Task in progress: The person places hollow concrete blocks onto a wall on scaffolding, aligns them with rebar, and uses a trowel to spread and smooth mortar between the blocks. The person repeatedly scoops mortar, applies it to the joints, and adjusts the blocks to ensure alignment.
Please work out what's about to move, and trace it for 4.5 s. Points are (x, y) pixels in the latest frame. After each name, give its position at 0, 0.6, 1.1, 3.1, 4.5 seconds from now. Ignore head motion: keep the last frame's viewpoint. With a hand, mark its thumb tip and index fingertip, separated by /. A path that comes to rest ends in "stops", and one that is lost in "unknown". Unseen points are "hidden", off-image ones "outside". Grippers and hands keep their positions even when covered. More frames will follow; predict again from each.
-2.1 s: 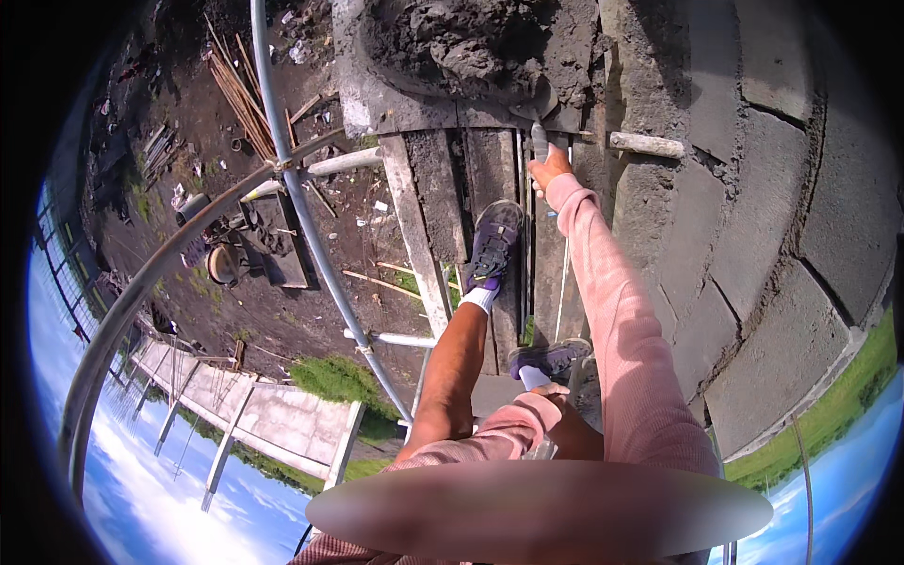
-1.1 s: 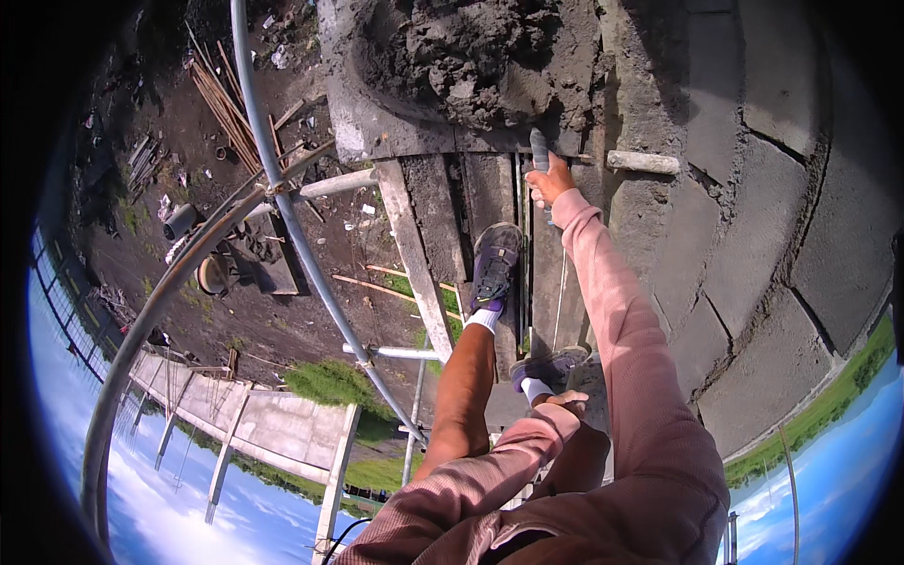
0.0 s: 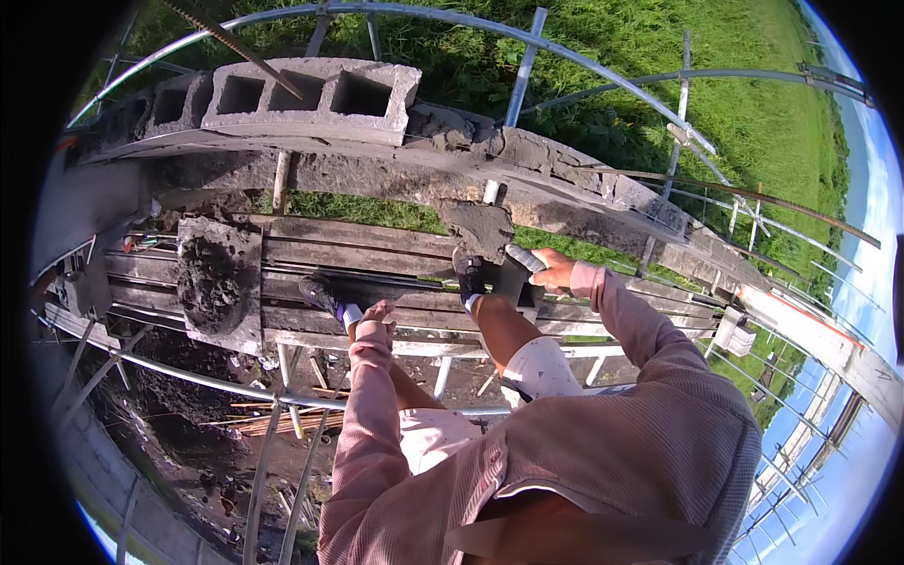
pointed trowel with gray handle: (497, 240) (541, 153) (467, 258) (230, 259) (545, 171)
left hand: (379, 306)/(380, 301) (431, 338)/(432, 335) (443, 324)/(448, 330) (442, 251)/(441, 241) (436, 356)/(436, 355)
right hand: (529, 283)/(530, 255) (551, 196)/(559, 178) (474, 274)/(471, 247) (250, 269)/(250, 261) (569, 200)/(575, 178)

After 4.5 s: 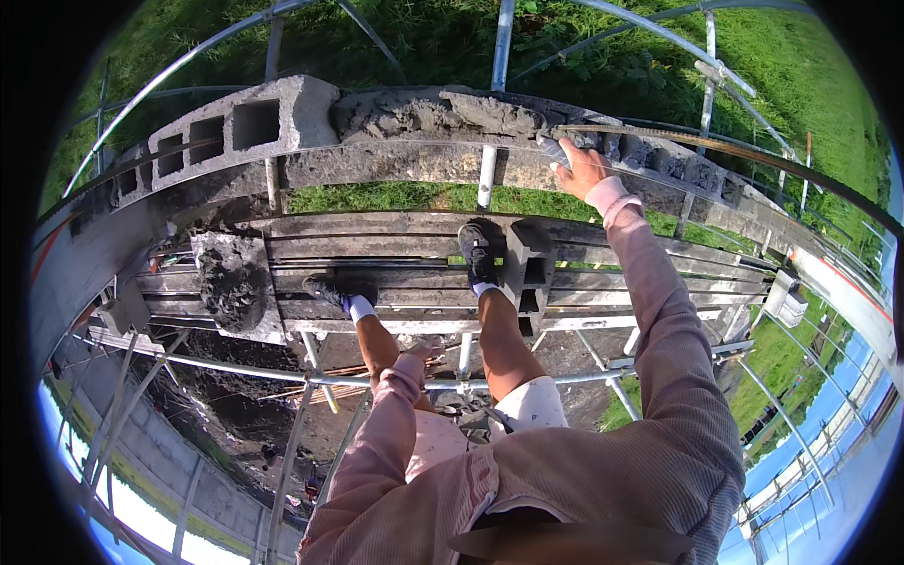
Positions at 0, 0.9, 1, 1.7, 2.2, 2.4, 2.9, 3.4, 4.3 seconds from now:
pointed trowel with gray handle: (525, 133) (294, 222) (272, 224) (208, 245) (240, 218) (245, 234) (250, 248) (241, 268) (480, 237)
left hand: (430, 345)/(435, 341) (431, 282)/(439, 283) (426, 275)/(435, 275) (348, 255)/(358, 246) (342, 258)/(348, 248) (356, 259)/(361, 250) (370, 258)/(378, 246) (414, 251)/(420, 243) (414, 326)/(419, 325)
right hand: (560, 164)/(564, 136) (343, 248)/(347, 227) (295, 239)/(295, 222) (213, 238)/(209, 233) (255, 216)/(250, 212) (267, 242)/(262, 237) (271, 257)/(265, 244) (252, 271)/(249, 263) (507, 290)/(514, 277)

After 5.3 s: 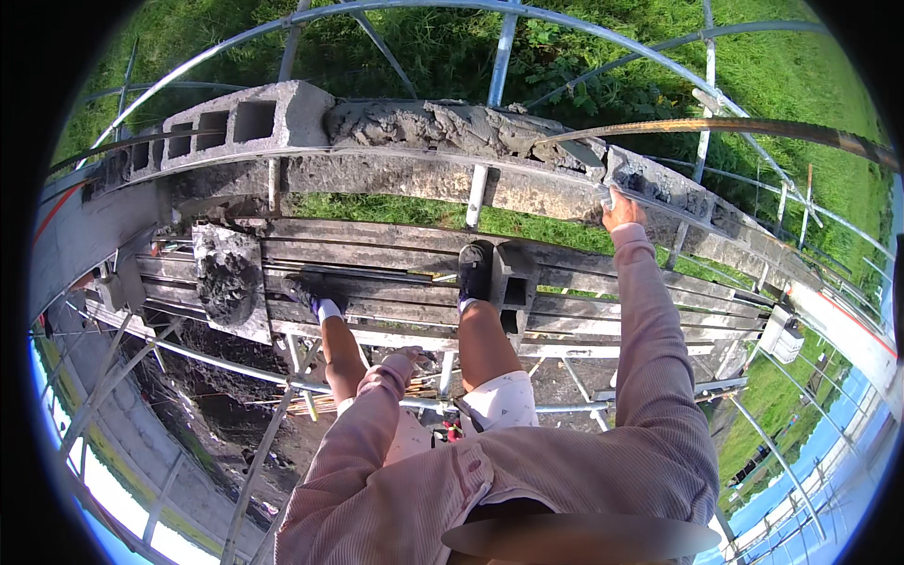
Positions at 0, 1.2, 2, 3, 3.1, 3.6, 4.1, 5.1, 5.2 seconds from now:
pointed trowel with gray handle: (599, 172) (250, 254) (246, 256) (230, 277) (246, 275) (522, 270) (598, 171) (308, 242) (278, 252)
left hand: (417, 351)/(422, 348) (403, 272)/(416, 278) (371, 281)/(377, 274) (385, 293)/(394, 294) (395, 310)/(403, 314) (381, 321)/(385, 327) (366, 336)/(374, 339) (406, 305)/(415, 303) (402, 293)/(414, 289)
right hand: (605, 205)/(612, 182) (264, 254)/(261, 247) (267, 262)/(260, 247) (247, 287)/(248, 280) (265, 292)/(266, 283) (535, 320)/(540, 311) (612, 200)/(616, 176) (319, 250)/(334, 256) (288, 260)/(303, 263)

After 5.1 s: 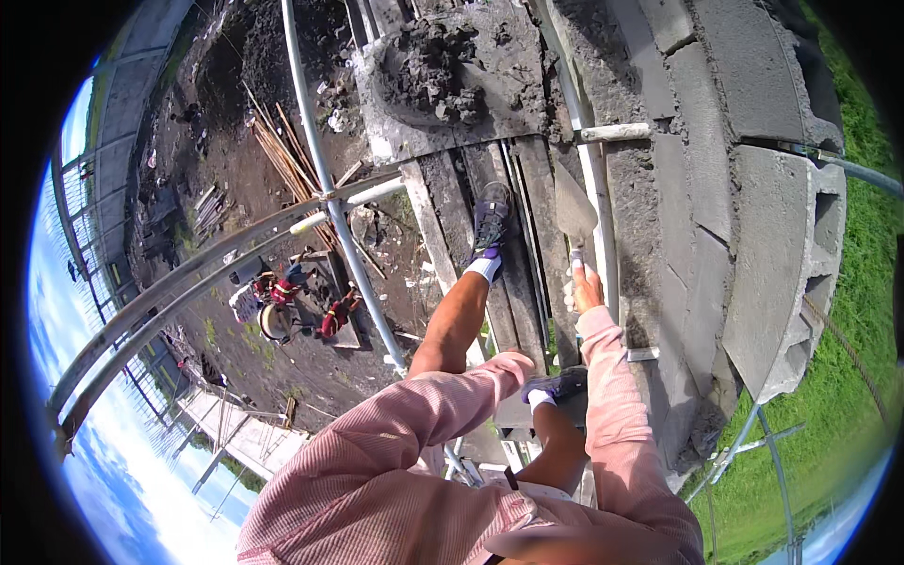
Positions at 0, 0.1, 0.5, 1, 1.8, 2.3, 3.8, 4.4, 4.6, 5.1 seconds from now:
pointed trowel with gray handle: (575, 232) (532, 163) (470, 112) (550, 122) (488, 112) (464, 94) (616, 487) (653, 475) (629, 480) (619, 421)
left hand: (539, 368)/(538, 366) (556, 370)/(557, 370) (587, 363)/(594, 366) (596, 353)/(605, 356) (603, 352)/(610, 356) (598, 345)/(604, 350) (480, 380)/(474, 375) (447, 394)/(444, 379) (452, 385)/(449, 372) (512, 363)/(503, 340)
right hand: (576, 261)/(569, 275) (532, 188)/(529, 207) (471, 118)/(474, 137) (529, 161)/(545, 148) (494, 161)/(507, 136) (469, 130)/(477, 123) (586, 500)/(588, 497) (634, 483)/(647, 481) (604, 486)/(604, 488) (588, 440)/(593, 438)

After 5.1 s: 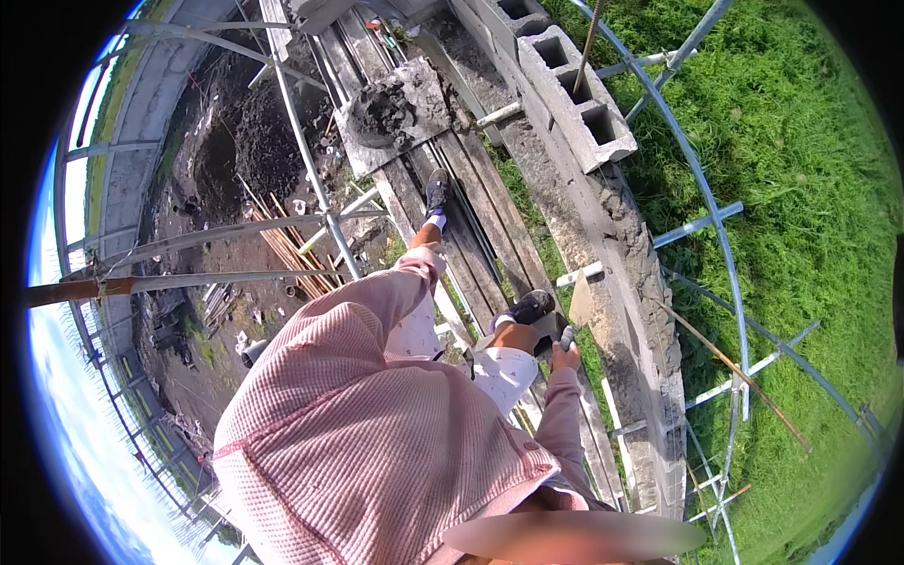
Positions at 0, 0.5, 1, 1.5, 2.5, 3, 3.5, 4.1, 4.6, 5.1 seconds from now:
pointed trowel with gray handle: (576, 316) (443, 119) (416, 111) (398, 120) (393, 119) (435, 151) (558, 344) (650, 395) (609, 435) (562, 299)
left hand: (453, 257)/(446, 249) (422, 255)/(415, 220) (405, 224)/(399, 210) (401, 217)/(394, 202) (398, 218)/(390, 202) (413, 250)/(405, 213) (401, 213)/(403, 206) (372, 216)/(387, 203) (431, 236)/(438, 218) (464, 236)/(459, 233)
right hand: (554, 341)/(561, 343) (459, 140)/(464, 132) (428, 123)/(434, 120) (404, 133)/(407, 130) (399, 136)/(404, 131) (436, 181)/(450, 174) (528, 369)/(533, 365) (633, 413)/(644, 409) (589, 433)/(589, 437) (545, 326)/(546, 335)

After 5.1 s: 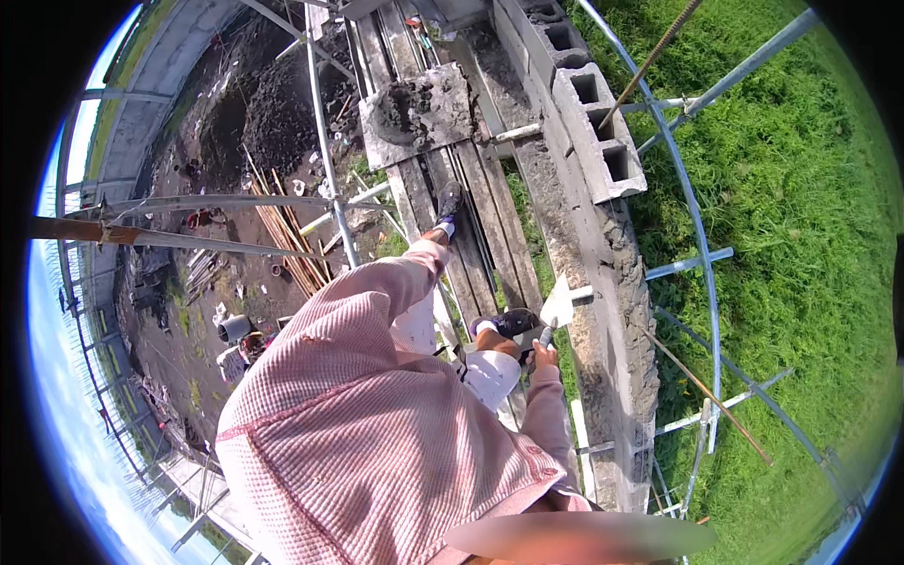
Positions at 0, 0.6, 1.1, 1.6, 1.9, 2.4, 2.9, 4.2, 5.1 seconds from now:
pointed trowel with gray handle: (554, 316) (501, 148) (468, 96) (464, 113) (456, 73) (480, 106) (482, 119) (512, 184) (520, 227)
square gray mortar board: (417, 114) (417, 114) (417, 114) (417, 114) (414, 124) (406, 119) (434, 121) (449, 191) (455, 229)
left hand: (471, 244)/(467, 241) (385, 206)/(393, 210) (407, 180)/(410, 182) (400, 172)/(388, 174) (400, 174)/(397, 178) (392, 173)/(393, 180) (414, 207)/(409, 216) (404, 230)/(402, 234) (412, 284)/(409, 281)
right hand: (534, 339)/(534, 348) (506, 177)/(517, 170) (484, 114)/(488, 107) (483, 126)/(482, 117) (471, 98)/(473, 91) (492, 127)/(494, 126) (484, 136)/(508, 132) (527, 192)/(532, 192) (541, 240)/(547, 239)

